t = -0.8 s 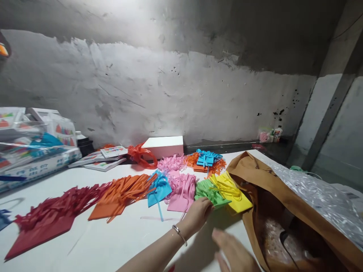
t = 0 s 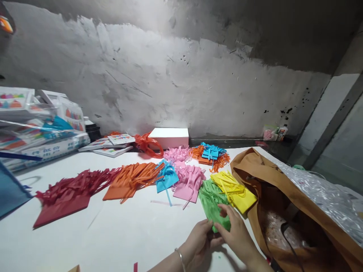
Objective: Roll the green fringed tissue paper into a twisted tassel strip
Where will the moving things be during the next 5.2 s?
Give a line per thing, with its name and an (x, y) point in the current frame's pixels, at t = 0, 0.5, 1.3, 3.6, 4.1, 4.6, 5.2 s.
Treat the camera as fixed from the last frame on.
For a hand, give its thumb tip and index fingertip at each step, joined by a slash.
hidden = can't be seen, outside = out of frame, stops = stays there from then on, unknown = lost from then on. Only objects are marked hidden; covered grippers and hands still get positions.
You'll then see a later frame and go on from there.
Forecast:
stack of green fringed tissue paper: (215, 206) (214, 205) (215, 207) (210, 146) (205, 160) (218, 193) (218, 193)
left hand: (218, 221)/(222, 221) (213, 215)/(217, 222) (216, 221)/(218, 224) (194, 121)/(195, 122) (203, 137)/(201, 136) outside/(261, 236) unknown
right hand: (219, 222)/(216, 206) (217, 226)/(211, 222) (220, 228)/(224, 233) (265, 197)/(268, 195) unknown

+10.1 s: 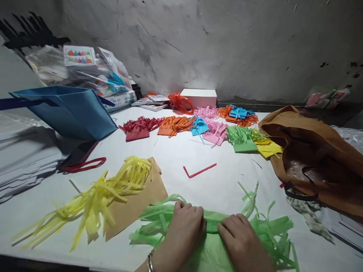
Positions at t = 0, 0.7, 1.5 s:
left hand: (199, 218)/(200, 224) (204, 229)/(205, 241) (204, 229)/(210, 236)
right hand: (227, 229)/(219, 235) (242, 248)/(231, 243) (223, 232)/(218, 237)

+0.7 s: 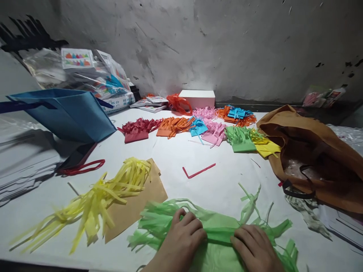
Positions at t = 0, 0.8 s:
right hand: (241, 246)/(230, 242) (222, 231)/(218, 236)

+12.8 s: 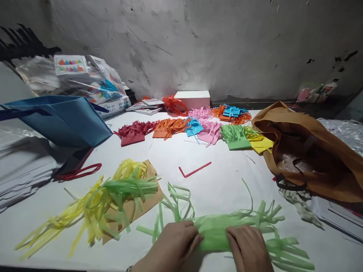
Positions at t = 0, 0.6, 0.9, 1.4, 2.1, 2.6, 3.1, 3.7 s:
green fringed tissue sheet: (216, 232) (216, 230) (207, 231) (212, 236) (211, 236) (213, 240) (209, 238) (210, 241)
left hand: (197, 235)/(193, 250) (196, 222)/(192, 232) (195, 224)/(193, 212) (193, 240)/(196, 246) (197, 239)/(201, 231) (193, 236)/(194, 244) (191, 237)/(200, 243) (194, 241)/(200, 246)
right hand: (232, 235)/(227, 235) (244, 244)/(229, 233) (222, 241)/(209, 233) (235, 241)/(228, 244) (221, 242)/(212, 243) (236, 236)/(232, 242) (219, 239)/(213, 245) (223, 240)/(218, 248)

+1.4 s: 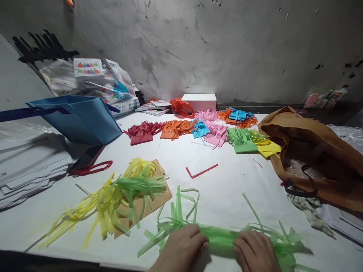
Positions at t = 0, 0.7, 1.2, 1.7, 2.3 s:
left hand: (200, 240)/(204, 246) (204, 239)/(209, 231) (201, 236)/(202, 244) (198, 237)/(207, 243) (202, 241)/(208, 247)
right hand: (243, 243)/(236, 246) (229, 243)/(221, 244) (245, 239)/(240, 245) (228, 240)/(222, 246) (232, 241)/(226, 249)

